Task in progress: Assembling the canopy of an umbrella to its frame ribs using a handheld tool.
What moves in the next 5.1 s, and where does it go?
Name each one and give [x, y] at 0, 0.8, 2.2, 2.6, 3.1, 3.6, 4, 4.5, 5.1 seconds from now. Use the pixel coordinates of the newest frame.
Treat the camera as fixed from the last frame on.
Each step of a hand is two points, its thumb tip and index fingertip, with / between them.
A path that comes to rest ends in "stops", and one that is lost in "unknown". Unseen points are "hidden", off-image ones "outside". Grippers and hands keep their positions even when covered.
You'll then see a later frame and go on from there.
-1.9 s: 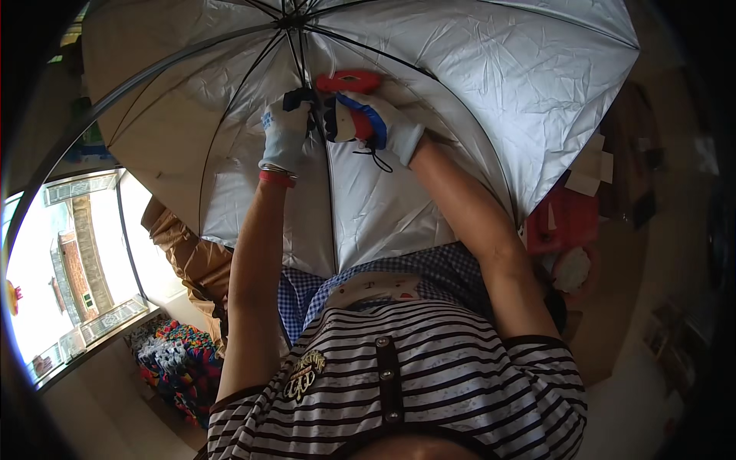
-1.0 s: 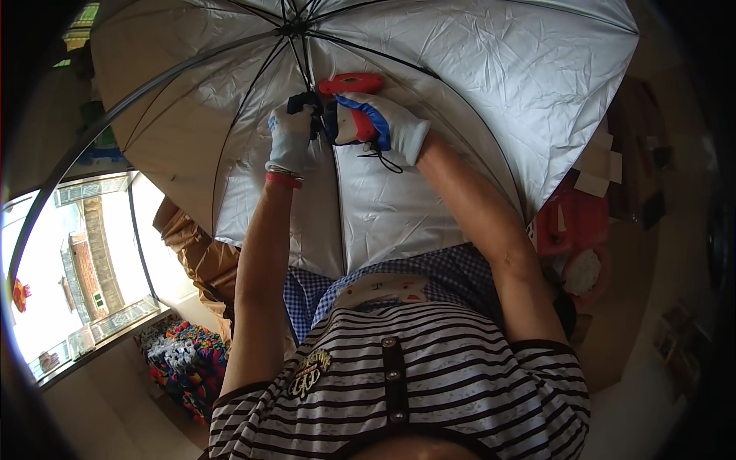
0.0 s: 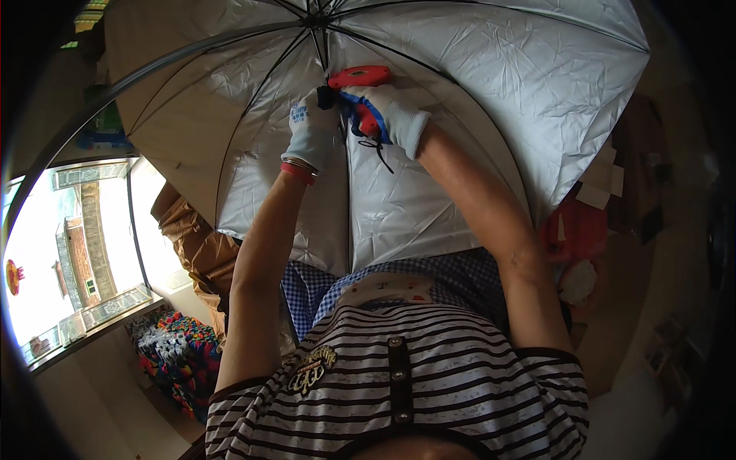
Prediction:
silver open umbrella: [316, 22] [298, 8] [320, 12] [316, 16] [316, 15] [316, 15] [315, 18] [317, 19] [306, 1]
red tagging gun: [360, 78] [402, 57] [377, 74] [360, 90] [362, 90] [372, 80] [371, 78] [362, 79] [380, 85]
left hand: [338, 100]/[332, 100] [297, 78]/[259, 63] [331, 108]/[328, 100] [329, 103]/[328, 97] [329, 101]/[328, 96] [326, 99]/[328, 97] [326, 100]/[328, 99] [332, 97]/[327, 96] [325, 111]/[295, 92]
right hand: [345, 88]/[343, 96] [387, 76]/[386, 60] [361, 85]/[360, 89] [343, 103]/[348, 115] [348, 105]/[351, 104] [369, 92]/[354, 95] [363, 86]/[349, 94] [350, 84]/[343, 91] [361, 100]/[360, 90]

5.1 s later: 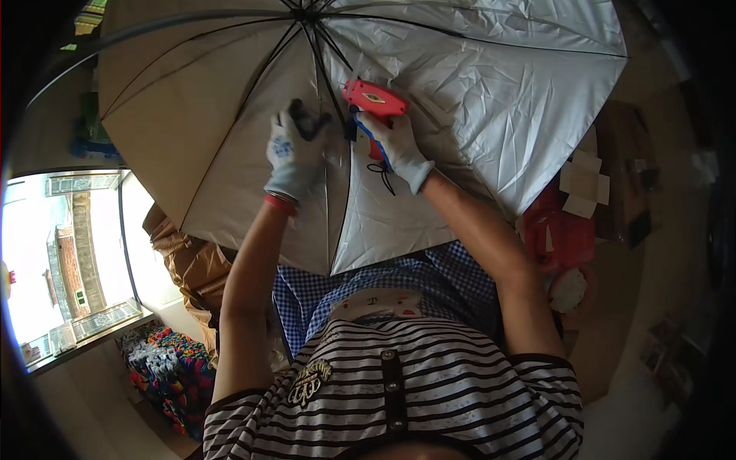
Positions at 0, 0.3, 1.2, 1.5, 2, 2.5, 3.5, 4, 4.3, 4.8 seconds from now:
silver open umbrella: [305, 15] [295, 27] [304, 30] [303, 30] [304, 33] [300, 34] [300, 15] [303, 31] stops
red tagging gun: [375, 100] [387, 88] [349, 95] [346, 102] [355, 98] [355, 91] [364, 100] [426, 73] [373, 96] [352, 94]
left hand: [320, 124]/[290, 105] [349, 139]/[324, 121] [322, 113]/[316, 108] [318, 112]/[316, 108] [316, 117]/[316, 111] [317, 113]/[319, 113] [306, 111]/[288, 96] [338, 135]/[322, 123] [326, 132]/[314, 122] [325, 111]/[319, 106]
right hand: [356, 115]/[355, 104] [372, 99]/[378, 93] [332, 105]/[336, 115] [332, 117]/[341, 124] [354, 106]/[337, 106] [350, 99]/[335, 106] [346, 120]/[347, 107] [396, 84]/[399, 79] [362, 115]/[367, 106] [335, 106]/[339, 111]

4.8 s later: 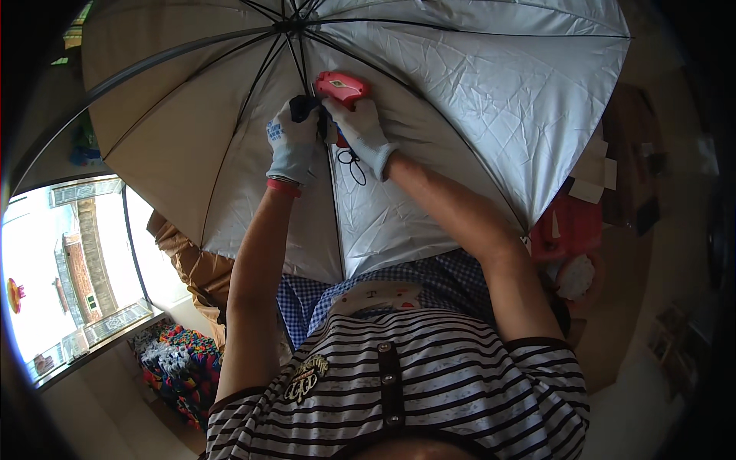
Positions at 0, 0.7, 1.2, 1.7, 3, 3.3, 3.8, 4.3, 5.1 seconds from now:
silver open umbrella: [291, 26] [279, 36] [289, 31] [286, 31] [302, 6] [289, 28] stops
red tagging gun: [343, 87] [341, 87] [348, 82] [337, 83] [366, 105] [417, 70] [352, 91] [340, 98] [349, 89]
left hand: [316, 107]/[310, 103] [295, 113]/[297, 114] [307, 107]/[311, 108] [315, 110]/[310, 107] [302, 116]/[289, 105] [325, 136]/[312, 123] [316, 121]/[308, 117] [314, 112]/[309, 108] [313, 111]/[311, 107]
right hand: [326, 101]/[331, 106] [339, 102]/[326, 97] [342, 93]/[326, 100] [322, 95]/[313, 104] [346, 119]/[351, 110] [392, 82]/[392, 79] [336, 103]/[338, 105] [327, 109]/[334, 123] [347, 93]/[333, 99]

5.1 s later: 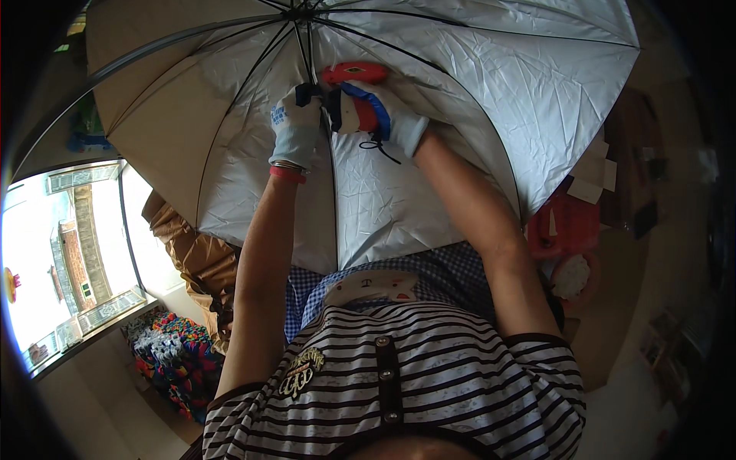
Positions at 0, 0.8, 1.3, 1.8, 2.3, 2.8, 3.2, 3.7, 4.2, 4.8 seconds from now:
silver open umbrella: [300, 15] [300, 17] [297, 15] [300, 18] outside [312, 7] [310, 8] stops
red tagging gun: [354, 75] [356, 71] [348, 68] [344, 72] [324, 87] [375, 89] [400, 75] [375, 80] [353, 71] [357, 72]
left hand: [315, 96]/[314, 92] [311, 96]/[312, 96] [316, 96]/[314, 95] [319, 91]/[314, 89] [245, 52]/[235, 43] [339, 128]/[316, 107] [339, 126]/[322, 110] [330, 123]/[315, 108] [322, 87]/[314, 81] [319, 88]/[317, 85]
right hand: [352, 78]/[337, 84] [350, 80]/[339, 77] [338, 77]/[333, 75] [333, 80]/[328, 79] [323, 104]/[309, 106] [354, 98]/[361, 86] [389, 74]/[392, 64] [370, 94]/[373, 83] [336, 76]/[339, 82] [345, 77]/[338, 81]

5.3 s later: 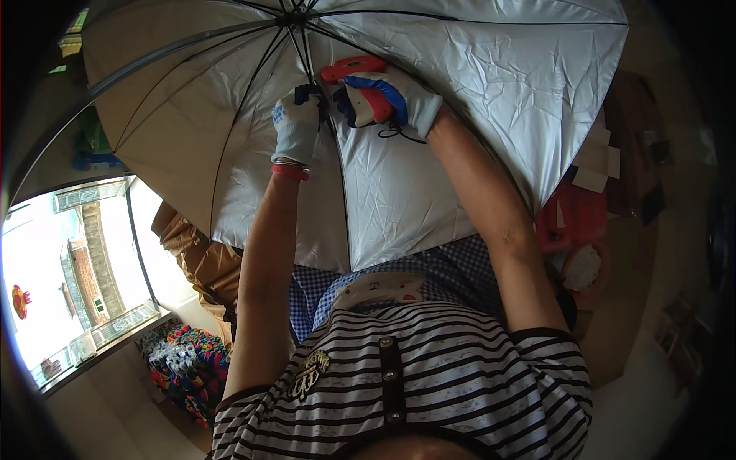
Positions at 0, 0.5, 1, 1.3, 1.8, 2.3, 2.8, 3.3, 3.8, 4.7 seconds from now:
silver open umbrella: [292, 20] [293, 20] [293, 20] [294, 19] [293, 20] [293, 21] outside [299, 15] stops
red tagging gun: [353, 69] [351, 78] [354, 80] [354, 76] [349, 72] [343, 70] [344, 92] [370, 87] [369, 89] [355, 75]
left hand: [313, 95]/[311, 96] [314, 97]/[313, 95] [316, 98]/[311, 95] [315, 96]/[312, 94] [313, 95]/[314, 94] [317, 97]/[313, 97] [265, 79]/[257, 69] [334, 128]/[316, 113] [330, 125]/[319, 117] [316, 100]/[315, 97]
right hand: [353, 85]/[341, 81] [339, 87]/[340, 94] [348, 85]/[335, 91] [350, 88]/[334, 92] [337, 85]/[327, 80] [333, 76]/[324, 84] [343, 97]/[332, 100] [350, 107]/[355, 93] [355, 106]/[359, 103] [348, 80]/[338, 86]

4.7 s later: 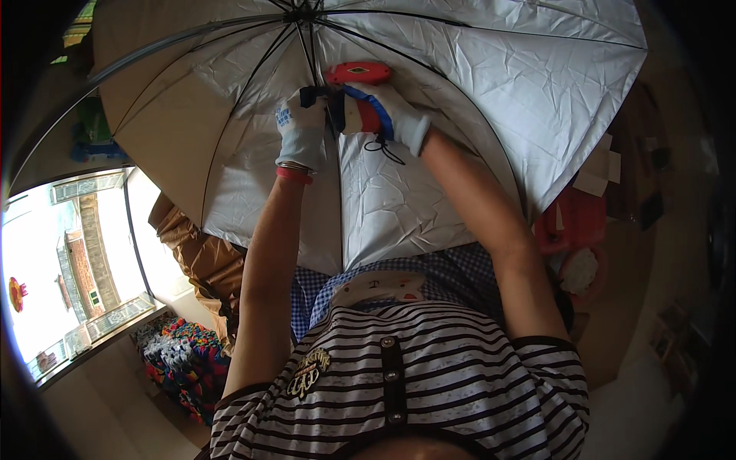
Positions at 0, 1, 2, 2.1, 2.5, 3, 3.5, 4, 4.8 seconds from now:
silver open umbrella: [301, 16] [299, 17] [306, 15] [301, 18] outside [288, 7] [298, 6] stops
red tagging gun: [359, 74] [359, 75] [354, 67] [346, 71] [331, 90] [397, 75] [379, 79] [344, 69] [354, 65]
left hand: [318, 97]/[317, 94] [315, 98]/[315, 97] [331, 95]/[327, 95] [323, 99]/[319, 95] [240, 75]/[228, 65] [350, 119]/[323, 99] [334, 124]/[311, 106] [313, 88]/[309, 80] [312, 87]/[311, 85]
right hand: [351, 78]/[341, 83] [359, 85]/[342, 87] [338, 83]/[334, 88] [334, 83]/[329, 89] [333, 105]/[320, 107] [378, 85]/[380, 75] [365, 100]/[365, 92] [330, 82]/[332, 91] [357, 75]/[340, 78]

